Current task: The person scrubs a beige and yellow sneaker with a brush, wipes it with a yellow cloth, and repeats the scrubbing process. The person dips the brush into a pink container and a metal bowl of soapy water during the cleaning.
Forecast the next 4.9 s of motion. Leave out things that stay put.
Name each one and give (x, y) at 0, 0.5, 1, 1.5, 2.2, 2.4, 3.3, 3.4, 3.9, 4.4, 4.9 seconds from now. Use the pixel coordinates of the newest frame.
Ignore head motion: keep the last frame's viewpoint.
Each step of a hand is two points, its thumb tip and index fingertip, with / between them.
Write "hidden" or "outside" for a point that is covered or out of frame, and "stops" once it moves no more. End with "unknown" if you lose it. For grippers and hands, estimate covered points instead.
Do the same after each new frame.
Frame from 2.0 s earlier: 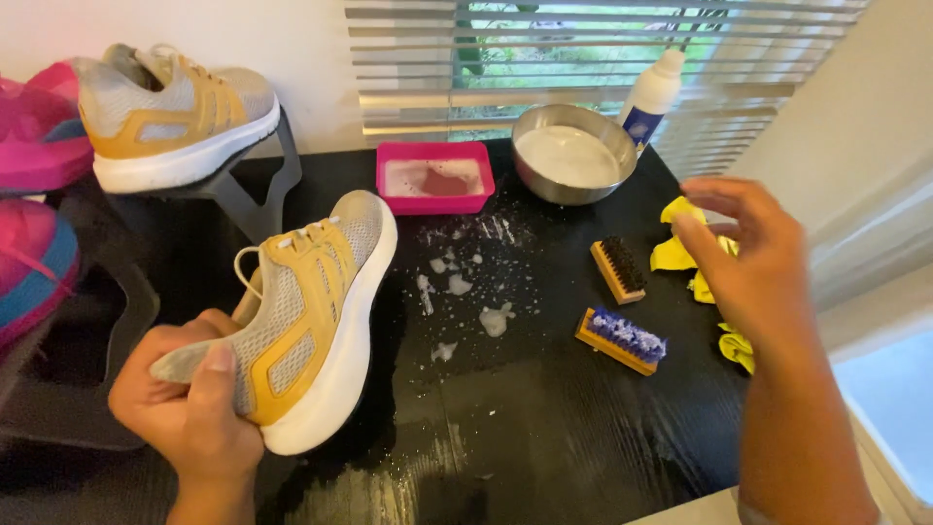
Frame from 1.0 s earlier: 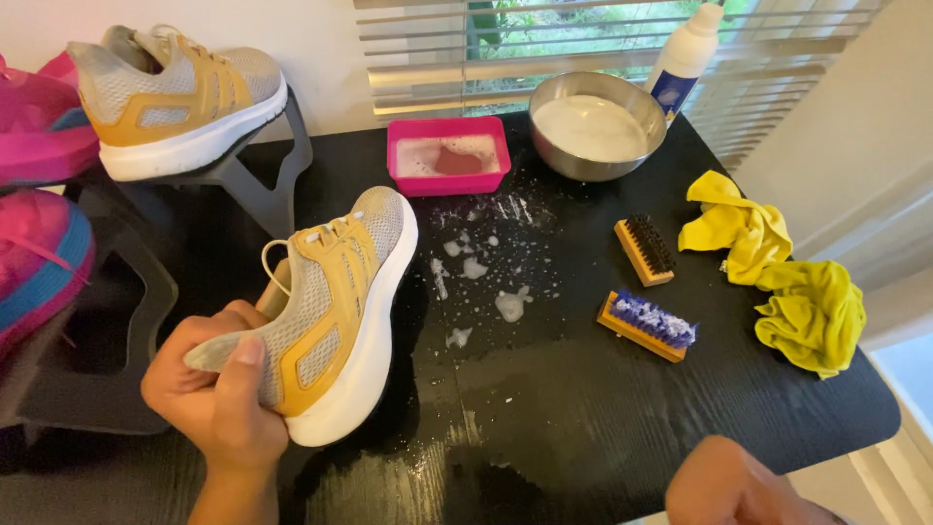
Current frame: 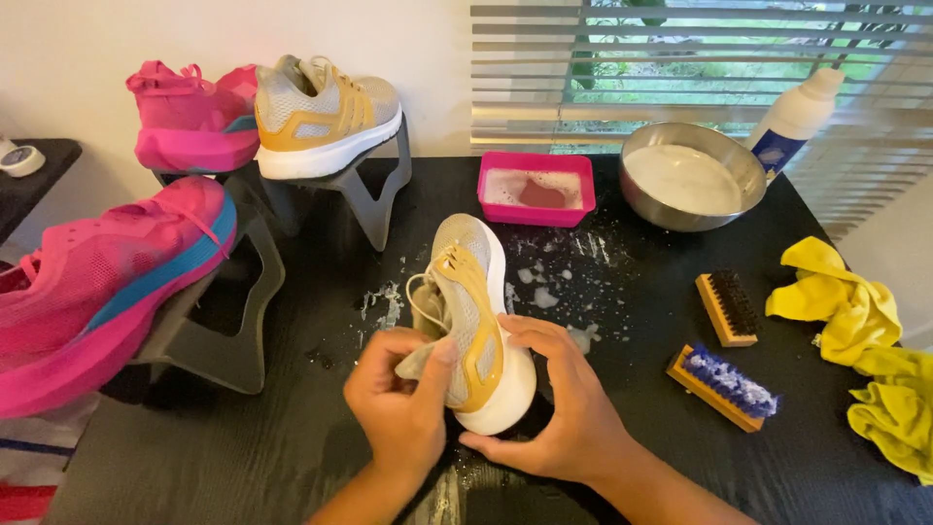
beige and yellow sneaker: (469, 321) (495, 295) (462, 310) (442, 283) (450, 279) (449, 281) (443, 288) (441, 286) (424, 287) (413, 283) (415, 284)
wooden brush with blue bristles: (722, 388) (722, 388) (722, 388) (722, 388) (721, 371) (694, 299) (580, 276) (579, 276) (673, 200) (690, 164) (689, 173)
left hand: (442, 341)/(433, 358) (418, 287)/(464, 310) (434, 293)/(476, 291) (433, 324)/(441, 301) (418, 325)/(426, 308) (418, 325)/(425, 323) (411, 323)/(422, 320) (410, 322)/(422, 318) (396, 325)/(406, 317) (384, 328)/(390, 326) (374, 330)/(385, 329)
right hand: (464, 439)/(510, 341) (504, 380)/(549, 307) (465, 431)/(498, 342) (705, 341)/(719, 315) (723, 400)/(759, 370) (705, 311)/(731, 288) (655, 261)/(569, 254) (655, 264)/(569, 254) (648, 224)/(687, 194) (673, 175)/(695, 160) (674, 180)/(706, 164)

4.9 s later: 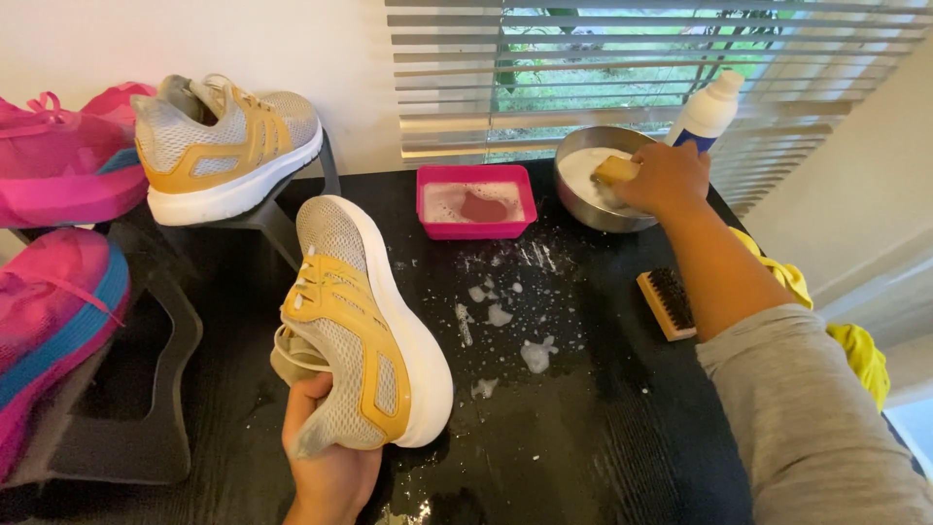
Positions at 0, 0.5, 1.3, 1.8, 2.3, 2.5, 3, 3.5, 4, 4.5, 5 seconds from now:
wooden brush with blue bristles: (620, 174) (623, 166) (623, 168) (615, 171) (627, 158) (635, 157) (618, 167) (615, 177) (624, 155) (617, 135) (463, 199)
right hand: (607, 181)/(633, 163) (620, 181)/(636, 161) (621, 182)/(640, 162) (612, 187)/(630, 162) (615, 163)/(643, 139) (617, 168)/(632, 162) (611, 181)/(631, 151) (610, 188)/(631, 166) (621, 155)/(640, 135) (609, 146)/(633, 116) (473, 214)/(468, 177)

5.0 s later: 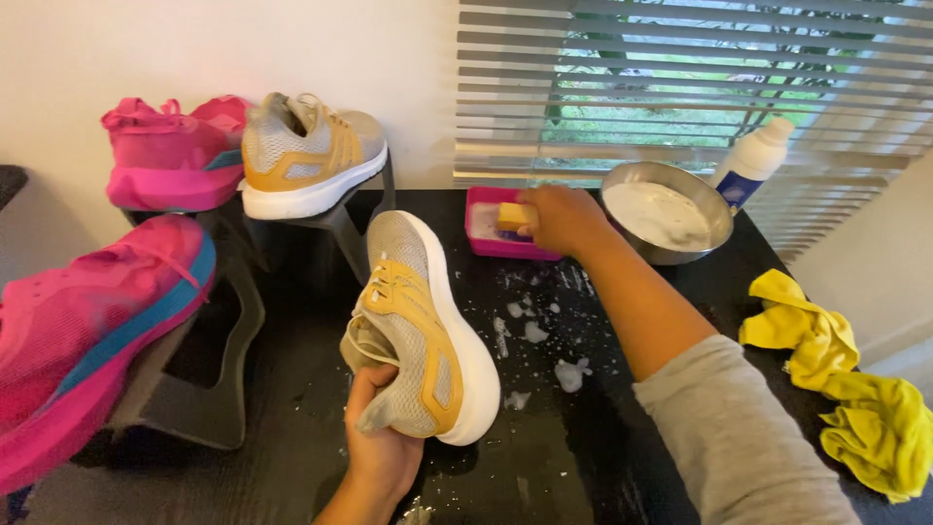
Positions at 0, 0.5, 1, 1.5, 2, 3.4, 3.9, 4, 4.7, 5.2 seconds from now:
wooden brush with blue bristles: (516, 217) (512, 219) (516, 204) (513, 209) (513, 220) (517, 212) (529, 193) (531, 198) (531, 197) (550, 184)
right hand: (522, 233)/(519, 199) (514, 235)/(516, 212) (514, 212)/(522, 195) (514, 215)/(514, 197) (509, 235)/(514, 207) (515, 226)/(530, 204) (533, 216)/(535, 186) (530, 214)/(535, 183) (535, 221)/(535, 188) (548, 186)/(560, 175)

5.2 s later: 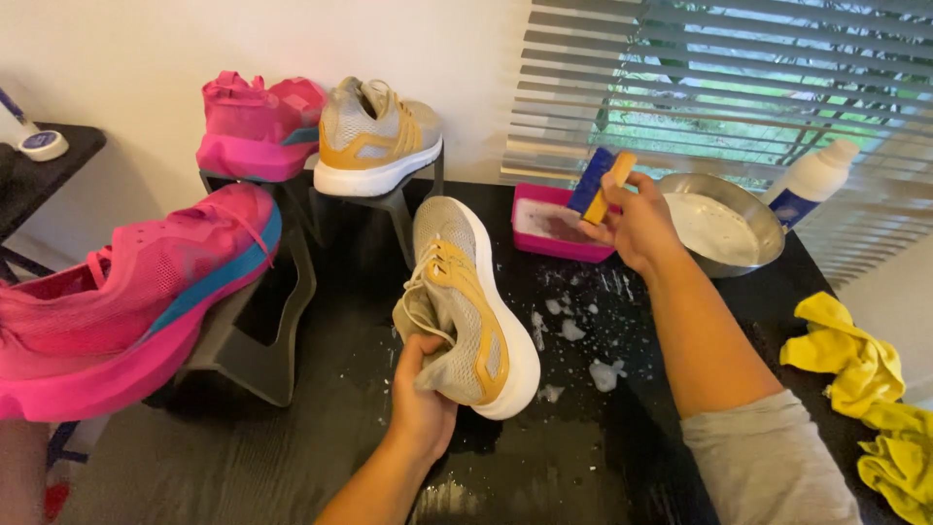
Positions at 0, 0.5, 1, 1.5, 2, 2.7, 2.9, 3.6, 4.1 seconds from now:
beige and yellow sneaker: (464, 309) (465, 325) (471, 325) (466, 309) (465, 311) (470, 321) (472, 322) (473, 329) (474, 332)
wooden brush with blue bristles: (602, 185) (614, 321) (595, 338) (536, 408) (558, 363) (535, 414) (567, 354) (537, 428) (577, 368)
left hand: (435, 345)/(443, 353) (449, 349)/(416, 291) (522, 384)/(490, 381) (493, 338)/(477, 365) (500, 344)/(479, 377) (503, 348)/(480, 379) stops
right hand: (601, 186)/(613, 177) (677, 281)/(608, 299) (614, 343)/(591, 297) (518, 465)/(527, 387) (524, 420)/(540, 360) (525, 457)/(531, 383) (538, 400)/(553, 344) (527, 475)/(533, 398) (538, 430)/(556, 365)

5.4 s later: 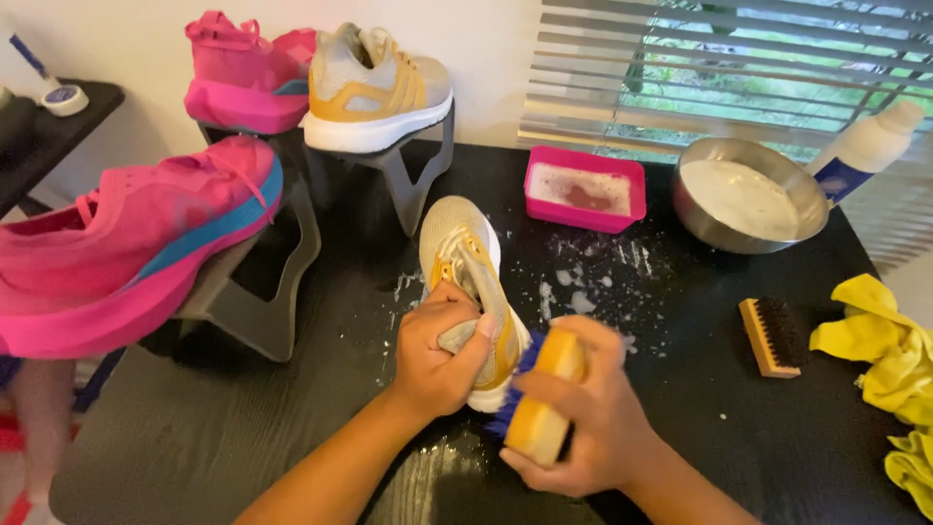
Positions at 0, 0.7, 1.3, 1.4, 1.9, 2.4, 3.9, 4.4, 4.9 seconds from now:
wooden brush with blue bristles: (538, 394) (537, 387) (530, 404) (569, 345) (547, 397) (574, 336) (530, 389) (599, 340) (531, 397)
right hand: (520, 445)/(530, 372) (510, 439)/(521, 372) (509, 446)/(518, 381) (526, 402)/(541, 345) (526, 446)/(533, 375) (531, 389)/(547, 335) (510, 435)/(515, 381) (553, 392)/(568, 340) (507, 441)/(516, 382)

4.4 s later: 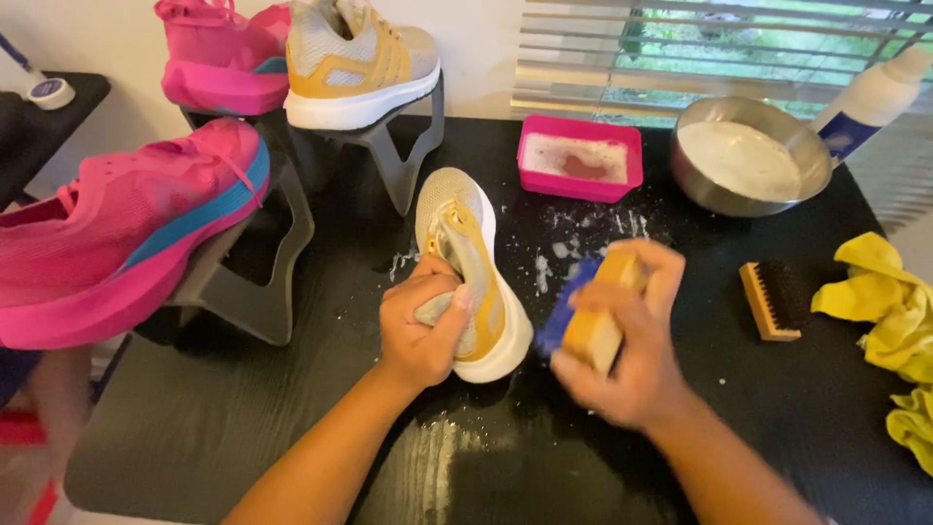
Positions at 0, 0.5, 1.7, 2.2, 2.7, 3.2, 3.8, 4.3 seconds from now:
beige and yellow sneaker: (466, 274) (475, 278) (464, 272) (461, 272) (455, 274) (449, 278) stops
wooden brush with blue bristles: (592, 309) (524, 367) (526, 361) (576, 295) (545, 345) (562, 327) (563, 316) (535, 346)
left hand: (470, 290)/(453, 324) (480, 297)/(454, 331) (486, 285)/(466, 321) (482, 282)/(476, 317) (469, 275)/(466, 304) (486, 282)/(466, 319) (480, 291)/(455, 331) (480, 293)/(454, 332)
right hand: (546, 362)/(561, 310) (501, 411)/(509, 353) (507, 401)/(515, 341) (522, 349)/(542, 302) (510, 386)/(530, 336) (519, 367)/(535, 321) (527, 373)/(537, 316) (511, 399)/(516, 342)

